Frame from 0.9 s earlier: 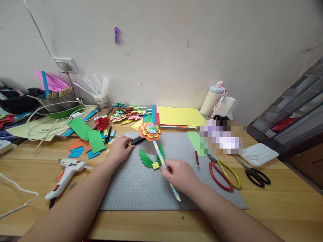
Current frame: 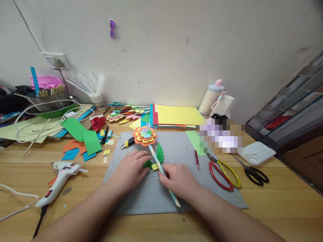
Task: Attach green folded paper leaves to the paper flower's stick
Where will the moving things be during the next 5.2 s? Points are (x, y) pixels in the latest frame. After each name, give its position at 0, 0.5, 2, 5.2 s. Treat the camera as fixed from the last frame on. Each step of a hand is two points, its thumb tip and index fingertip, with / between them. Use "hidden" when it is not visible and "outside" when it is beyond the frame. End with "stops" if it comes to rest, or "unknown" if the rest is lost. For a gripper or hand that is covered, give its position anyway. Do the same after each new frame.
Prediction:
layered paper flower on a stick: (145, 138) (137, 143) (137, 143) (157, 120)
white hot glue gun: (62, 178) (62, 178) (62, 178) (122, 172)
left hand: (147, 168)/(152, 162) (140, 170)/(146, 168) (143, 167)/(148, 166) (128, 180)/(129, 190)
right hand: (161, 173)/(165, 178) (158, 177)/(163, 179) (157, 175)/(162, 178) (165, 157)/(174, 167)

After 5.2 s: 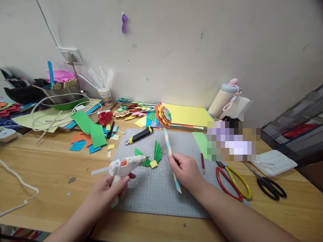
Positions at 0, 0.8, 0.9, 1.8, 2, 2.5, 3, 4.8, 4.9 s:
white hot glue gun: (124, 167) (134, 169) (134, 168) (133, 169) (133, 169) (133, 169) (133, 170) (138, 171) (137, 171)
left hand: (130, 175)/(130, 185) (136, 176)/(133, 188) (136, 175)/(132, 190) (135, 176)/(134, 187) (136, 176)/(130, 193) (136, 177)/(129, 192) (136, 178)/(130, 194) (141, 180)/(141, 180) (140, 181)/(141, 180)

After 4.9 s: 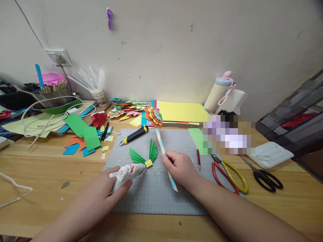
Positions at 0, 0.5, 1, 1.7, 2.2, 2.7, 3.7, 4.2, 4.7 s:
layered paper flower on a stick: (154, 119) (154, 119) (153, 120) (160, 113) (164, 114) (171, 106) (138, 120) (138, 118) (136, 118)
green folded paper leaves: (148, 159) (148, 159) (148, 159) (149, 163) (155, 158) (149, 147) (141, 140) stops
white hot glue gun: (128, 173) (102, 167) (57, 168) (51, 175) stops
left hand: (132, 183)/(133, 182) (108, 174)/(102, 197) (64, 170)/(58, 172) (139, 168)/(142, 165) (143, 156)/(142, 135) (146, 144)/(148, 143) (142, 144)/(143, 141) stops
right hand: (163, 156)/(174, 165) (162, 156)/(173, 165) (162, 156)/(173, 165) (166, 148)/(162, 154) (170, 144)/(167, 152) (171, 143)/(167, 149) (148, 157)/(148, 164) (146, 157)/(145, 160) (146, 158)/(145, 161)

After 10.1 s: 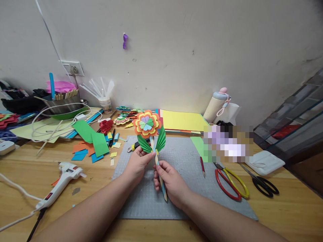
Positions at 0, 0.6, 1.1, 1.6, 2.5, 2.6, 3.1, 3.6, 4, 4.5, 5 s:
left hand: (156, 152)/(152, 145) (157, 153)/(153, 146) (157, 153)/(153, 146) (156, 153)/(153, 146) (153, 151)/(153, 146) (150, 150)/(153, 146) (152, 154)/(154, 150) (154, 152)/(159, 153) stops

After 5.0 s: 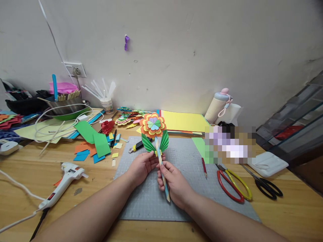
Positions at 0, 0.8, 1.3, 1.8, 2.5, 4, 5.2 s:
layered paper flower on a stick: (153, 126) (154, 126) (148, 129) (148, 142) (144, 148) (146, 149) (145, 146)
green folded paper leaves: (153, 147) (153, 147) (155, 147) (153, 158) (151, 165) stops
left hand: (155, 152)/(161, 153) (155, 152)/(161, 153) (132, 145)/(130, 141) (132, 146)/(131, 142) (130, 147)/(129, 142) (140, 148)/(139, 144) (99, 153)/(98, 147)
right hand: (160, 164)/(158, 167) (160, 164)/(159, 168) (170, 160)/(170, 168) (169, 170)/(173, 180) (168, 176)/(172, 186) (163, 176)/(158, 174) (166, 181)/(171, 185)

